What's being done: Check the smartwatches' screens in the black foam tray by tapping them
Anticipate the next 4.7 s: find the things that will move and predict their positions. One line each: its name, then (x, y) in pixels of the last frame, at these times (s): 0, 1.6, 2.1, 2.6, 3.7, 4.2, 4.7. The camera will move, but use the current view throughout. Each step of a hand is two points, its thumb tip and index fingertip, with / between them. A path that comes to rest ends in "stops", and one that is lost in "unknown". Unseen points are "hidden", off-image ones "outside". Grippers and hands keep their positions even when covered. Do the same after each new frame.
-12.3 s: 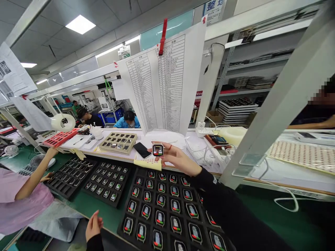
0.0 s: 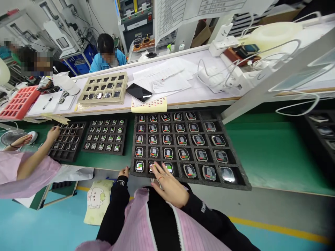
black foam tray of smartwatches: (183, 147) (181, 145) (180, 145) (179, 144) hidden hidden (175, 144)
left hand: (128, 165)/(130, 169) (131, 152)/(131, 150) unknown
right hand: (153, 182)/(150, 166) (163, 168)/(170, 153) (167, 167)/(174, 152) (199, 174)/(209, 158) (204, 186)/(218, 171) (219, 183)/(240, 171) (221, 176)/(234, 165)

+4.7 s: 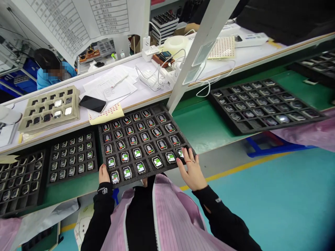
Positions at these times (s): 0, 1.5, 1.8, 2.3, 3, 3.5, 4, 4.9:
right hand: (178, 160)/(183, 148) (148, 165)/(150, 148) (147, 166)/(149, 149) (147, 159)/(149, 147) (154, 160)/(154, 148) (154, 159)/(154, 147) (156, 144)/(161, 131) (158, 135)/(159, 133)

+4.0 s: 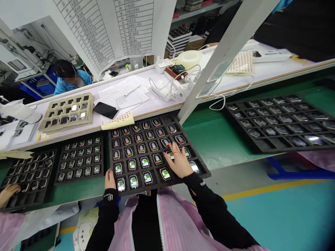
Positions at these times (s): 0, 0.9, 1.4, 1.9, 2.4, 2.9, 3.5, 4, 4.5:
right hand: (165, 154)/(172, 141) (168, 145)/(169, 143) (166, 152)/(169, 142) (182, 147)/(185, 138) (181, 147)/(188, 139) stops

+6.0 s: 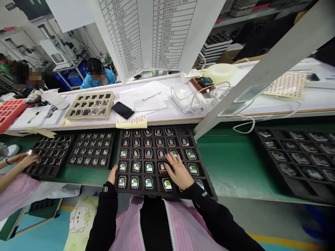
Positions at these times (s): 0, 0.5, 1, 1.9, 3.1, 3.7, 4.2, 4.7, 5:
right hand: (165, 165)/(164, 154) (163, 167)/(161, 155) (172, 173)/(170, 159) (152, 165)/(151, 151) (153, 170)/(149, 160) (169, 155)/(169, 142) (176, 149)/(179, 141) (184, 150)/(186, 137) (170, 149)/(168, 138)

